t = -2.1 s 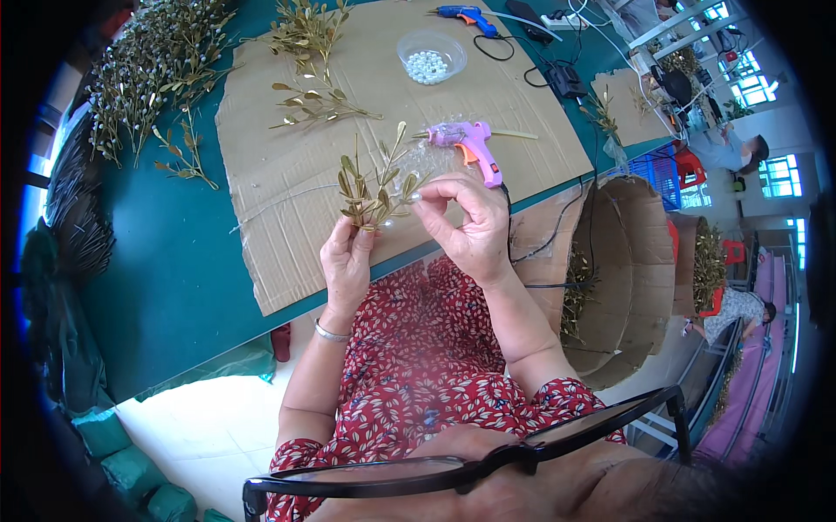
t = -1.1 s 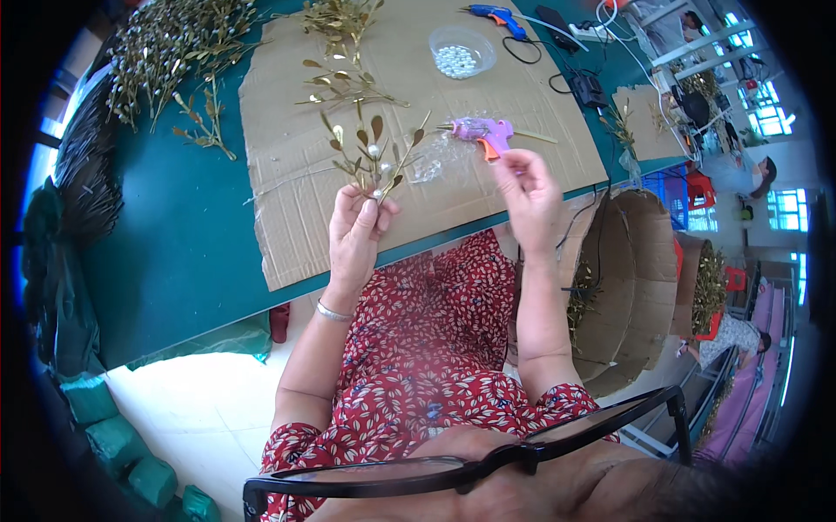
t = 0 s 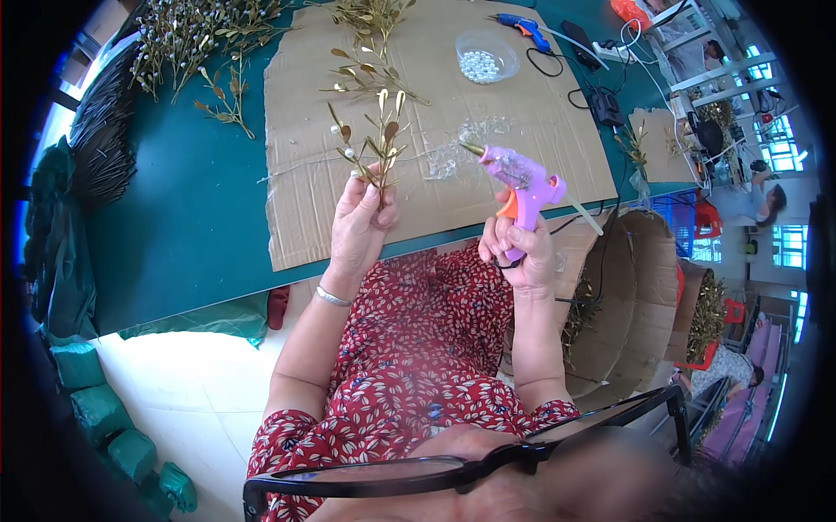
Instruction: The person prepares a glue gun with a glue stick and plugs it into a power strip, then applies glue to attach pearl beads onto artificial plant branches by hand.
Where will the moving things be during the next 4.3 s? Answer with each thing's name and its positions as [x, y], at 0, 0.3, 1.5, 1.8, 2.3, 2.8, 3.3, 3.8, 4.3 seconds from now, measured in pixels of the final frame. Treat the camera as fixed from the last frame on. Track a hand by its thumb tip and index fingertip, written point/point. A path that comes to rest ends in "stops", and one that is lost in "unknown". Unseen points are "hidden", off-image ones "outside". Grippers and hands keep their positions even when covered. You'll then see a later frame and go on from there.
gold leafy artificial branch: [371, 146] [378, 144] [393, 151] [394, 151] [395, 151] [395, 152] [369, 142] [366, 141] [374, 145]
pink hot glue gun: [525, 181] [498, 205] [482, 215] [482, 217] [483, 215] [485, 216] [532, 162] [510, 145] [508, 144]
white pearl bead: [336, 129] [338, 132] [353, 134] [356, 132] [357, 132] [357, 133] [326, 133] [325, 134] [331, 139]
right hand: [511, 230]/[499, 200] [492, 245]/[481, 227] [472, 245]/[470, 237] [472, 245]/[470, 237] [472, 244]/[470, 238] [473, 246]/[471, 240] [537, 187]/[534, 176] [525, 156]/[531, 156] [476, 64]/[480, 57]

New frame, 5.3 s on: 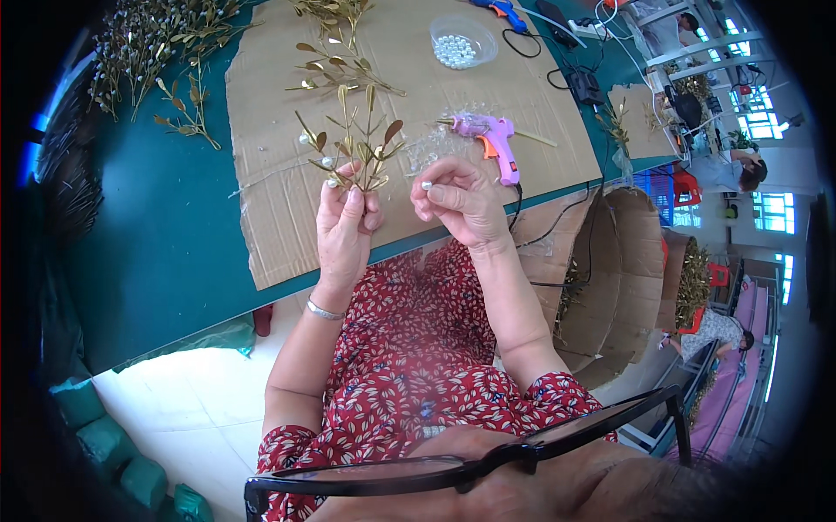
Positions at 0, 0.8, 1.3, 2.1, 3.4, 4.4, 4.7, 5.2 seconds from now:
gold leafy artificial branch: [354, 146] [373, 150] [379, 151] [379, 152] [373, 149] [346, 155] [356, 142] [380, 145]
pink hot glue gun: [491, 132] [491, 132] [491, 132] [491, 132] [491, 132] [555, 133] [507, 204] [493, 214]
white pearl bead: [304, 140] [333, 140] [344, 142] [344, 146] [328, 139] [317, 130] [313, 128] [334, 127]
white pearl bead: [426, 185] [409, 194] [408, 197] [401, 199] [391, 197] [369, 192] [363, 191] [384, 199]
left hand: [352, 190]/[356, 165] [366, 191]/[360, 165] [373, 196]/[361, 170] [373, 197]/[358, 169] [367, 194]/[360, 165] [345, 192]/[362, 170] [354, 188]/[361, 164] [365, 189]/[371, 163]
right hand: [436, 190]/[426, 179] [409, 206]/[412, 184] [408, 207]/[409, 184] [398, 208]/[404, 191] [404, 204]/[416, 185] [526, 161]/[532, 141] [491, 240]/[482, 219] [476, 246]/[470, 233]

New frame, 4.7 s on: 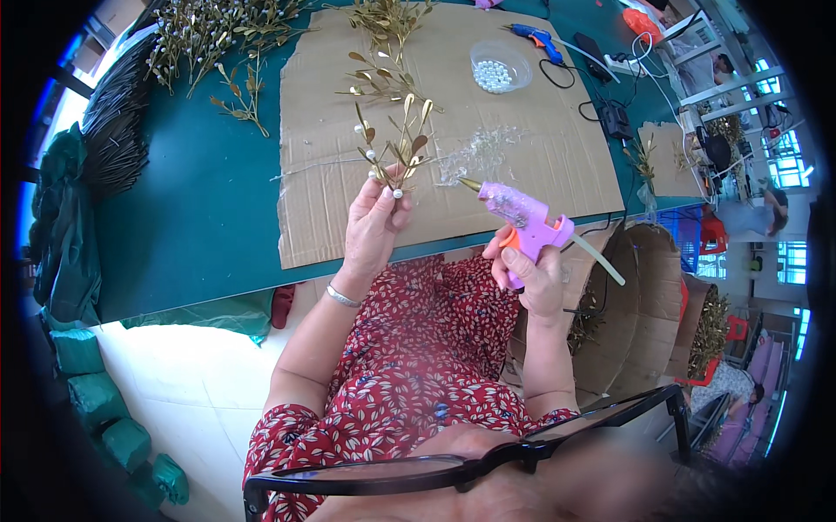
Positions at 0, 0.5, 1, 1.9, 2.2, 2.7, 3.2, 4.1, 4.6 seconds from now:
gold leafy artificial branch: [396, 147] [417, 154] [418, 156] [424, 157] [424, 157] [425, 157] [387, 148] [374, 151] [378, 150]
pink hot glue gun: [528, 219] [513, 226] [514, 226] [517, 227] [516, 228] [522, 212] [528, 196] [525, 143] [525, 143]
white pearl bead: [359, 129] [378, 131] [380, 133] [386, 134] [386, 134] [388, 135] [352, 132] [338, 141] [341, 140]
white pearl bead: [397, 193] [415, 203] [418, 205] [421, 206] [422, 206] [422, 206] [394, 192] [381, 200] [387, 199]
left hand: [389, 189]/[399, 169] [399, 191]/[407, 169] [400, 193]/[407, 170] [402, 193]/[407, 170] [402, 191]/[407, 171] [403, 195]/[408, 171] [387, 189]/[395, 169] [382, 195]/[387, 174] [382, 192]/[386, 187]

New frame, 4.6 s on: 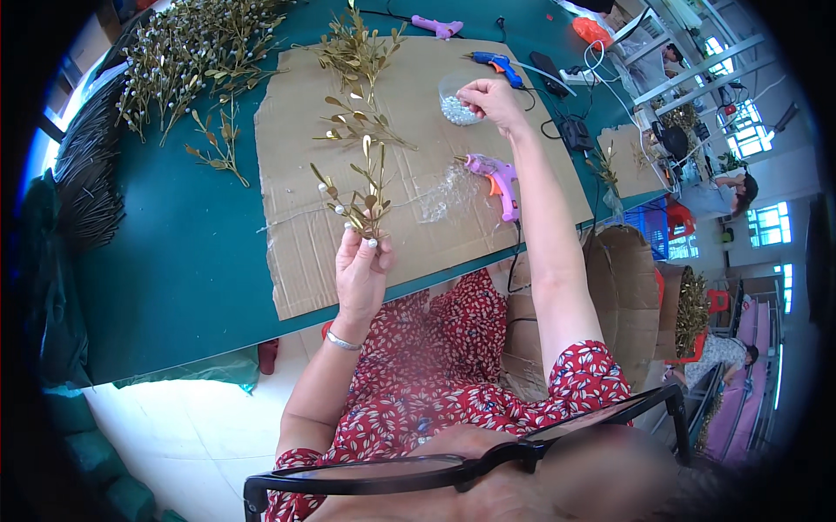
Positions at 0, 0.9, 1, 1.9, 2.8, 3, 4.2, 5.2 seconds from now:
gold leafy artificial branch: [359, 196] [386, 200] [389, 199] [401, 203] [405, 204] [405, 204] [372, 201] [372, 201]
white pearl bead: [323, 188] [343, 187] [346, 188] [361, 193] [368, 197] [367, 195] [337, 183] [333, 188]
white pearl bead: [372, 243] [394, 250] [396, 251] [409, 253] [413, 254] [412, 253] [374, 249] [376, 255]
white pearl bead: hidden [440, 233] [440, 233] [437, 239] [437, 242] [436, 240] [380, 235] [384, 245]
left hand: [367, 236]/[371, 231] [378, 240]/[379, 216] [379, 240]/[381, 216] [389, 242]/[385, 217] [392, 243]/[383, 219] [391, 242]/[382, 217] [375, 247]/[381, 222] [376, 247]/[377, 219]
right hand: [457, 100]/[457, 96] [442, 240]/[439, 225] [440, 241]/[438, 226] [432, 250]/[440, 227] [438, 247]/[439, 233] [438, 246]/[438, 231] [505, 207]/[515, 198] [495, 198]/[503, 197]

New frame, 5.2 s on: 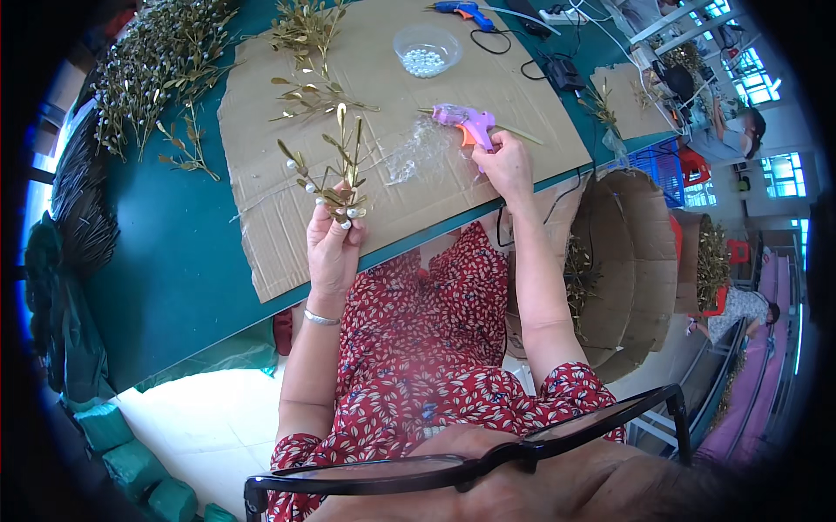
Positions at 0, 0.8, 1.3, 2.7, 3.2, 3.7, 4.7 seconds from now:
gold leafy artificial branch: [333, 170] [354, 175] [356, 176] [364, 175] stops
pink hot glue gun: [470, 124] [509, 207] [503, 214] [502, 208] stops
white pearl bead: [291, 164] [326, 193] [332, 199] [347, 196] stops
white pearl bead: [345, 224] [384, 210] stops
white pearl bead: [351, 213] [403, 184] [407, 186] hidden hidden hidden hidden
left hand: [342, 216]/[343, 187] [358, 210]/[344, 188] [359, 212]/[349, 189] [364, 211]/[351, 183] stops
right hand: [476, 148]/[486, 146] [500, 247]/[488, 222] [498, 248]/[489, 237] [500, 240]/[492, 218] [499, 240]/[494, 232] [497, 240]/[492, 233] [500, 239]/[487, 231]

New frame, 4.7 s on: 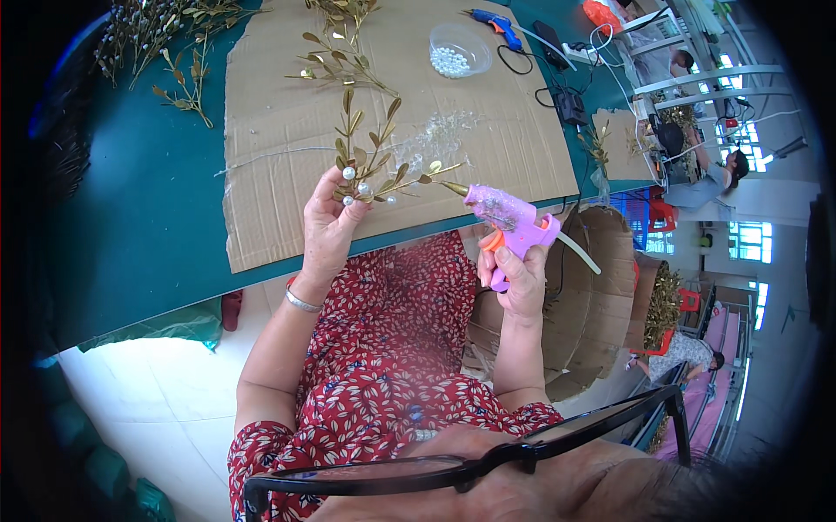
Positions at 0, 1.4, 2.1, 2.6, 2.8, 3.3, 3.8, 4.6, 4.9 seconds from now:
gold leafy artificial branch: [374, 155] [335, 155] [343, 154] [359, 154] [359, 156] [367, 157] [376, 161] [366, 159] [367, 159]
pink hot glue gun: [515, 218] [485, 135] stops
white pearl bead: [349, 172] [279, 166] [294, 171] [320, 169] [321, 171] [332, 177] [348, 186] [331, 181] [333, 181]
white pearl bead: [391, 198] [363, 200] [370, 201] [383, 201] stops
white pearl bead: hidden [379, 180] [387, 185] [403, 186] [403, 187] [413, 183] stops
white pearl bead: hidden hidden [459, 123] [450, 180] [445, 184] [442, 185] [446, 188] [437, 186] [437, 185]
left hand: [367, 198]/[357, 165] [343, 190]/[334, 160] [348, 197]/[338, 163] [357, 195]/[347, 161] [356, 197]/[345, 163] [362, 196]/[351, 165] stops
right hand: [502, 249]/[487, 239] [455, 58]/[459, 49] [464, 126]/[463, 114] [451, 187]/[451, 172] [443, 191]/[445, 173] [438, 194]/[443, 179] [446, 195]/[450, 187] [436, 195]/[446, 185] [436, 194]/[446, 185]

